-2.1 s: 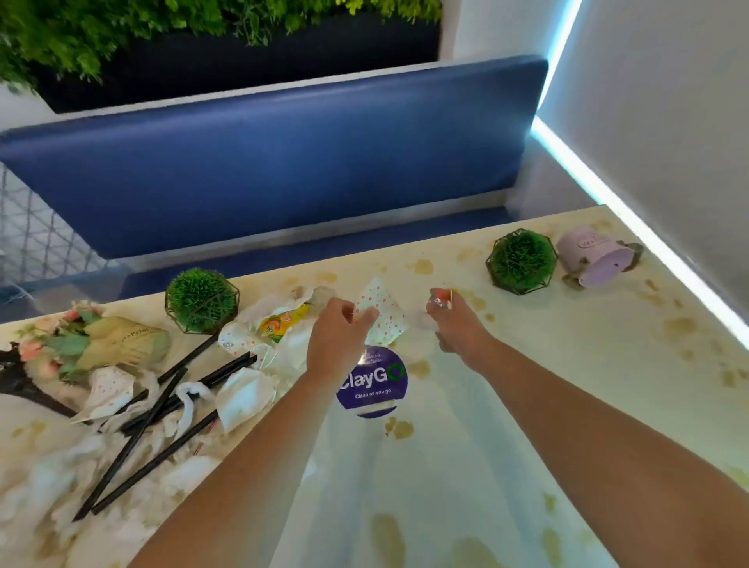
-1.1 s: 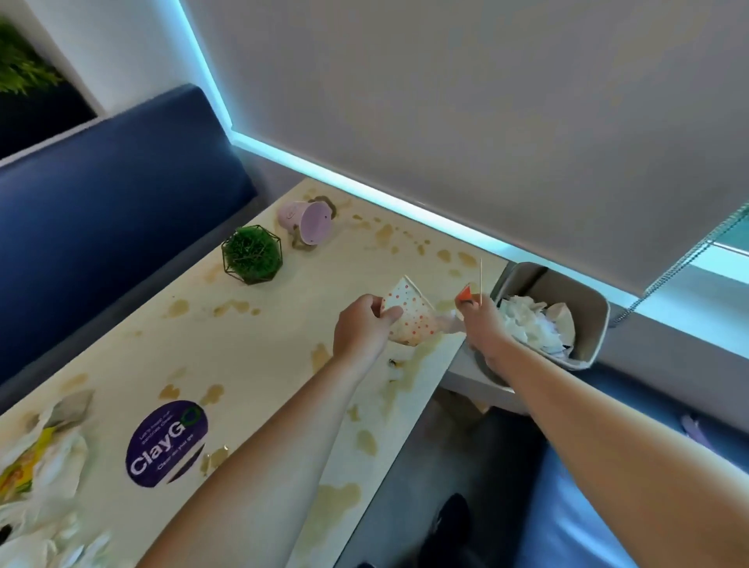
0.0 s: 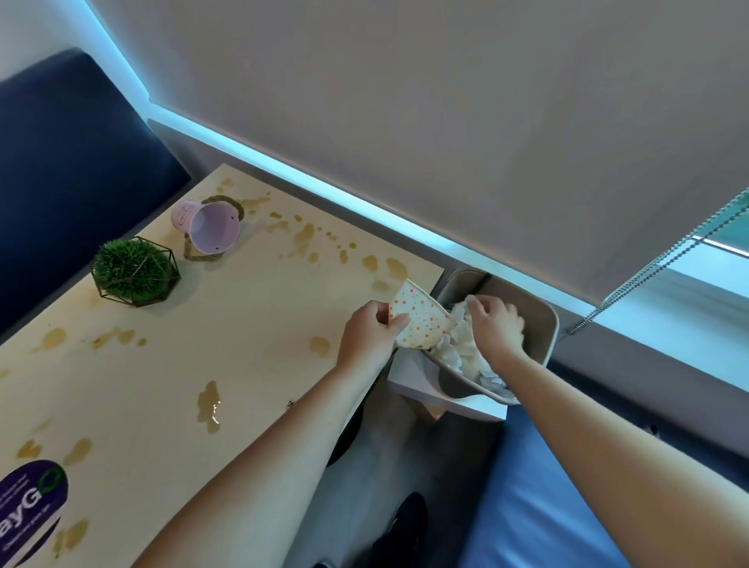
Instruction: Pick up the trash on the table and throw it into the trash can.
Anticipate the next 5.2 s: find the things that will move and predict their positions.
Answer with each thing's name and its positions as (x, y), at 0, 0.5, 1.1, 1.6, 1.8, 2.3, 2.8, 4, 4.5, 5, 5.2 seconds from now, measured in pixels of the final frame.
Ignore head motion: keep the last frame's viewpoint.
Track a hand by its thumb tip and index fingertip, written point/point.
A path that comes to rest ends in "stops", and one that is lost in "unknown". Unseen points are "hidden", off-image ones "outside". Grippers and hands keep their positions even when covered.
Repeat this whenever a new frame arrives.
flattened polka-dot paper cup: (420, 316) (476, 317) (476, 322) (476, 322) hidden hidden hidden hidden hidden hidden hidden
left hand: (406, 313)/(393, 312) (422, 319)/(420, 307) (334, 341)/(334, 328) (72, 483)/(67, 450) outside outside outside outside outside outside outside
right hand: (474, 298)/(479, 298) (501, 318)/(499, 306) (388, 324)/(400, 298) (123, 457)/(141, 419) (31, 541)/(47, 500) outside outside outside outside outside outside

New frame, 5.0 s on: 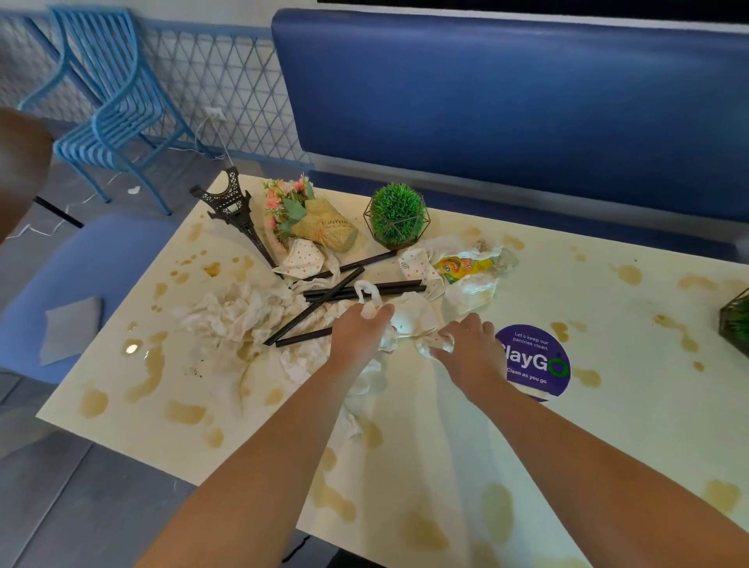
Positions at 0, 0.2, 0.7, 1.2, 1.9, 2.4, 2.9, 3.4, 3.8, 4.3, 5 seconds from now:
black straw: (316, 335) (316, 335) (316, 335) (316, 335) (319, 316) (341, 268) (388, 248) (408, 249) (413, 259) (511, 309) outside
black straw: (314, 306) (314, 306) (314, 306) (314, 306) (314, 306) (321, 272) (348, 262) (363, 261) (356, 258) (457, 269) outside
small white tissue scrap: (371, 310) (377, 307) (384, 311) (288, 293) (199, 277) (243, 272) hidden hidden hidden (406, 287) outside
left hand: (392, 300)/(383, 319) (391, 303)/(364, 300) (392, 306)/(375, 307) (307, 288)/(314, 303) (271, 275)/(276, 278) (307, 286)/(301, 275) (335, 264)/(334, 251) (342, 261)/(352, 254) (347, 257)/(349, 247) (453, 277)/(449, 271) outside
right hand: (435, 343)/(445, 329) (442, 347)/(452, 340) (460, 316)/(441, 322) (369, 308)/(380, 330) (346, 317)/(348, 308) (353, 283)/(354, 279) (388, 235)/(392, 260) (407, 239)/(408, 267) (417, 241)/(416, 273) (518, 278)/(495, 292) outside

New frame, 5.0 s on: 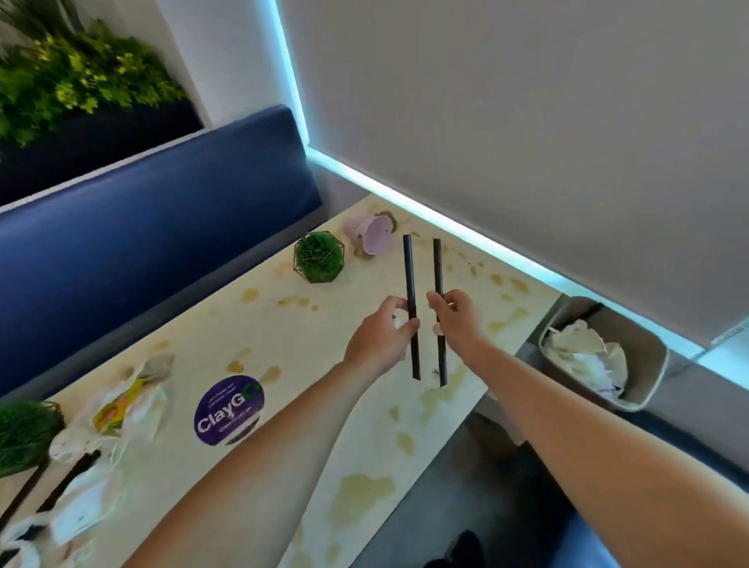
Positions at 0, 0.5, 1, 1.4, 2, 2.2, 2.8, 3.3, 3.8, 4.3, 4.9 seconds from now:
black straw: (440, 312) (580, 304) (641, 323) (644, 344) (663, 329) (663, 329) (663, 329) (663, 329) (663, 329) (663, 329) hidden
black straw: (412, 307) (543, 302) (591, 307) (602, 311) (640, 319) (641, 330) (658, 329) (658, 329) (658, 329) (658, 329) hidden
small white tissue scrap: (400, 317) (532, 313) (573, 320) (582, 323) (596, 325) (587, 316) (610, 326) hidden hidden hidden hidden
left hand: (419, 315)/(412, 309) (553, 311)/(542, 309) (599, 316)/(580, 314) (607, 320)/(588, 317) (622, 324)/(604, 314) (611, 310)/(594, 318) (604, 315)/(603, 319) (587, 315)/(590, 312) (551, 323)/(561, 320) (496, 301)/(494, 296) (288, 363)/(286, 348)
right hand: (432, 291)/(435, 308) (568, 293)/(573, 307) (633, 314)/(635, 326) (624, 322)/(633, 333) (630, 301)/(627, 301) (634, 315)/(644, 311) (606, 325)/(615, 317) (632, 361)/(623, 339) (630, 380)/(611, 371) (531, 316)/(521, 307) (321, 371)/(314, 344)

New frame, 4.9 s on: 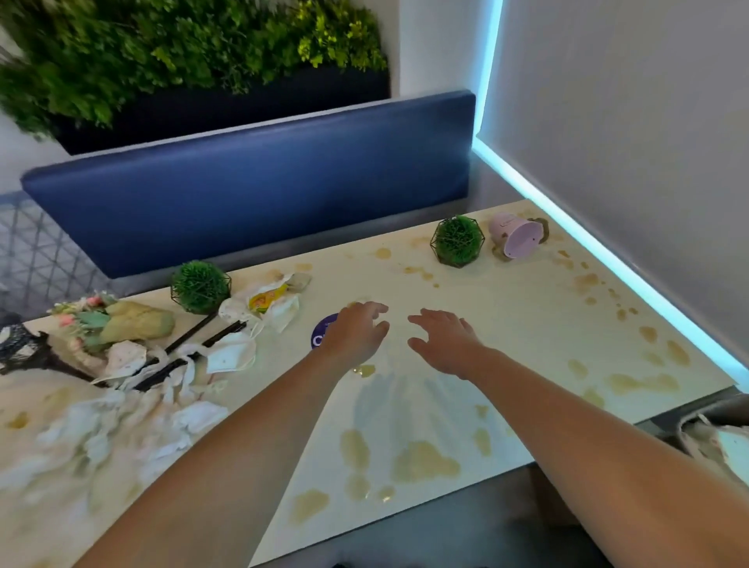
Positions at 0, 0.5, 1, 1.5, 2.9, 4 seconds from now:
yellow wrapper with white tissue: (268, 297) (268, 297) (268, 297) (272, 295) (230, 256) (230, 280)
left hand: (384, 318)/(385, 305) (237, 336)/(245, 325) (226, 312)/(232, 302) (276, 314)/(258, 281) (244, 264)/(229, 255) (243, 283)/(221, 289)
right hand: (410, 336)/(410, 312) (287, 335)/(286, 325) (273, 314)/(268, 300) (299, 284)/(279, 267) (285, 280)/(292, 284) (295, 303)/(301, 302)

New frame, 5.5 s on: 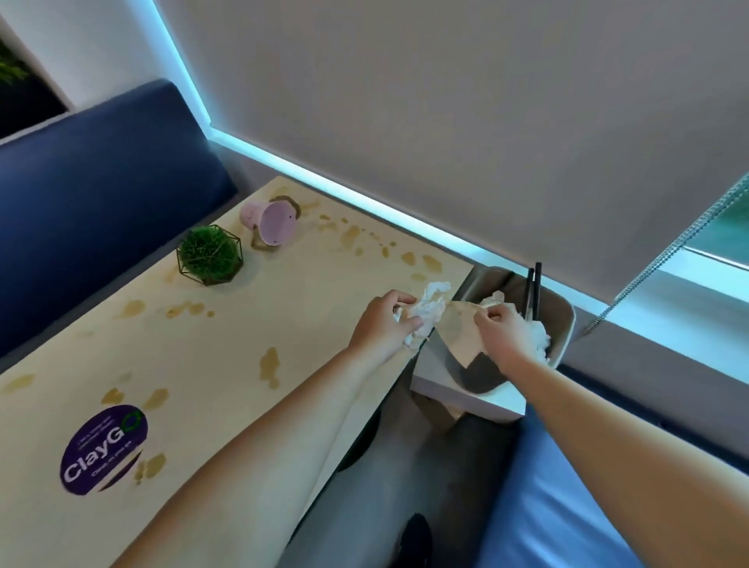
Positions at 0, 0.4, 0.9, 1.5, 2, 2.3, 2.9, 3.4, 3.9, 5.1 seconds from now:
yellow wrapper with white tissue: (426, 310) (474, 296) (484, 281) (506, 278) (522, 269) (511, 288) (517, 291) hidden hidden hidden
flattened polka-dot paper cup: (462, 331) (499, 324) (501, 323) (501, 323) (501, 323) (501, 323) (501, 323) (501, 323) hidden hidden
left hand: (419, 316)/(415, 300) (463, 305)/(459, 290) (472, 294)/(467, 280) (493, 289)/(496, 278) (486, 284)/(486, 268) (465, 284)/(476, 272) (357, 284)/(347, 271) (149, 399)/(140, 381) outside outside
right hand: (484, 311)/(481, 319) (514, 310)/(515, 308) (526, 287)/(529, 291) (501, 292)/(499, 264) (538, 280)/(526, 268) (511, 303)/(504, 290) (377, 283)/(373, 268) (180, 395)/(182, 367) outside outside

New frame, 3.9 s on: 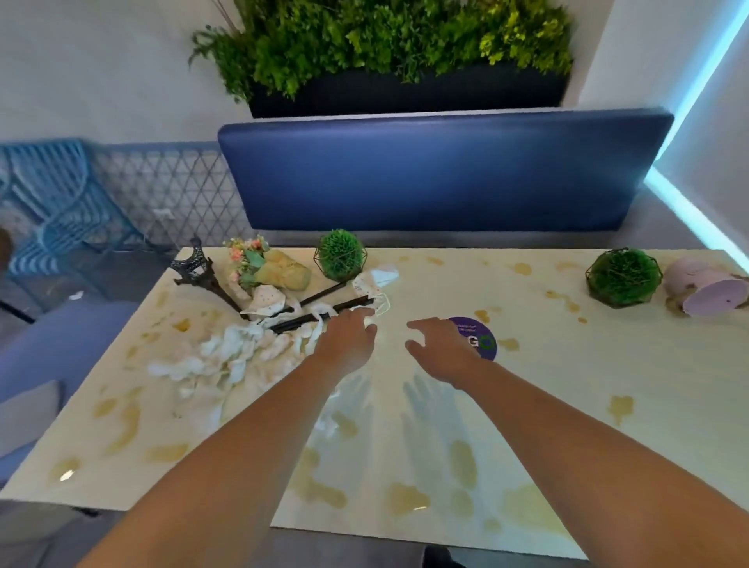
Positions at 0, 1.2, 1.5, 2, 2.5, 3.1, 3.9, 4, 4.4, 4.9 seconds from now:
crumpled white tissue: (217, 355) (217, 355) (209, 354) (201, 310) (188, 319) (140, 332) (159, 319) (164, 317) (186, 315) (192, 308)
left hand: (373, 323)/(373, 311) (180, 358)/(186, 343) (204, 362)/(191, 333) (191, 320)/(193, 296) (173, 294)/(184, 304) (132, 308)/(129, 312) (149, 307)/(145, 313) (146, 305)/(147, 311) (186, 329)/(184, 327) (185, 295)/(183, 304)
right hand: (407, 337)/(407, 321) (221, 345)/(210, 326) (215, 340)/(213, 337) (196, 295)/(193, 288) (193, 300)/(181, 292) (191, 310)/(189, 304) (149, 315)/(154, 305) (159, 303)/(167, 300) (176, 283)/(164, 283) (190, 320)/(188, 296)

